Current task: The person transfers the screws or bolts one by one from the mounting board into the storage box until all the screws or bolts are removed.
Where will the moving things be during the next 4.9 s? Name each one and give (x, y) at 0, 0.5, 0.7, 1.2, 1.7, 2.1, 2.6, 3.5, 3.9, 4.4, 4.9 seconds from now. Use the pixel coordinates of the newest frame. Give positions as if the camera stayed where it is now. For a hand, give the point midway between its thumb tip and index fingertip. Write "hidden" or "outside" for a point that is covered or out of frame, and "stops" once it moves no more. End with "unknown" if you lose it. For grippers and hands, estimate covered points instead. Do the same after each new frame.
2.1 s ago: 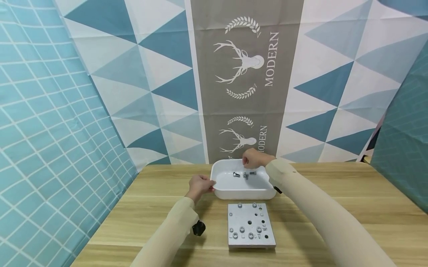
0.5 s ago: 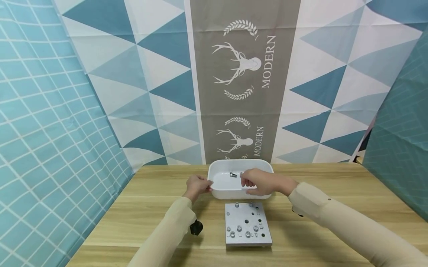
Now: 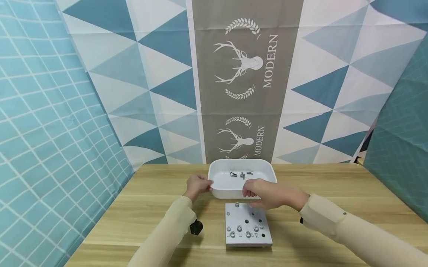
right hand: (244, 204) (246, 218) (245, 225) (245, 237) (244, 241) (243, 240) (244, 239) (244, 237) (244, 236) (243, 234) (243, 229)

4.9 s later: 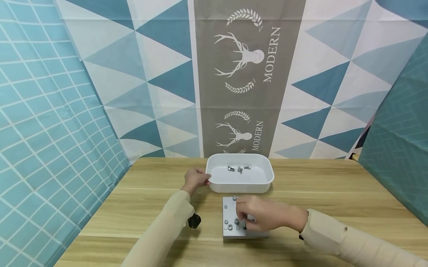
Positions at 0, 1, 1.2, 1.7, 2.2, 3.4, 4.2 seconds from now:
large silver socket-head bolt: (245, 222) (248, 206) (249, 203) (249, 191) (248, 181) (241, 165) (238, 161)
right hand: (241, 223) (244, 206) (244, 202) (245, 189) (243, 181) (236, 164) (233, 160)

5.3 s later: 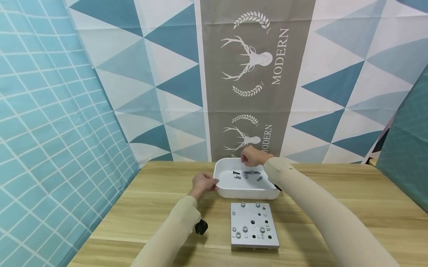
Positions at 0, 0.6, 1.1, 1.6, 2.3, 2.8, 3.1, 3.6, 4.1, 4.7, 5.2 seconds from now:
small silver socket-head bolt: (233, 213) (233, 213) (233, 213) (233, 213) (233, 213) (233, 213) (233, 213) (233, 212) (234, 211) (234, 209) (237, 201)
right hand: (243, 163) (241, 169) (244, 176) (242, 187) (239, 207) (235, 216) (230, 217) (230, 215) (231, 214) (232, 212) (235, 204)

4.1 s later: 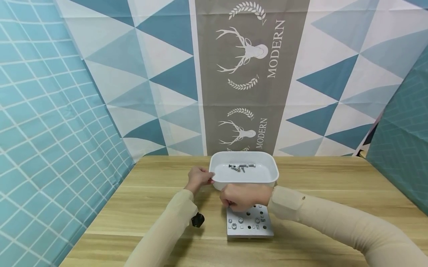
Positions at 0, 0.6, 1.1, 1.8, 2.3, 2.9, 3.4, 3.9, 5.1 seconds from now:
small silver socket-head bolt: (229, 204) (230, 202) (233, 195) (237, 186) (238, 177) (237, 167) (239, 164) hidden hidden
right hand: (227, 207) (227, 206) (230, 198) (233, 188) (234, 177) (235, 168) (237, 163) (243, 161) (238, 178)

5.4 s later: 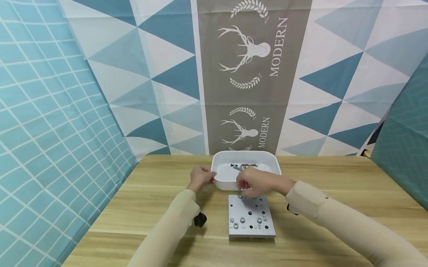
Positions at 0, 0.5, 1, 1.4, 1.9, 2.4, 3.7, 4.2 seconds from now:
large silver socket-head bolt: (236, 225) (236, 225) (236, 225) (235, 226) (235, 226) (235, 224) (241, 202) (244, 191)
right hand: (238, 194) (235, 221) (233, 229) (231, 231) (233, 231) (232, 227) (239, 203) (243, 190)

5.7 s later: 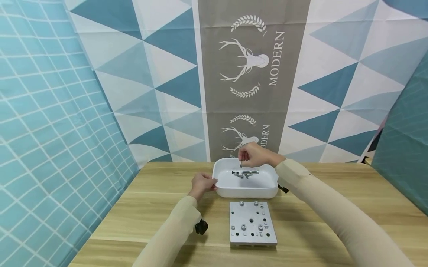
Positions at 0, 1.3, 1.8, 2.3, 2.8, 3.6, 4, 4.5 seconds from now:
right hand: (239, 162) (237, 165) (237, 165) (236, 176) (233, 192) (230, 218) (230, 228) (229, 231)

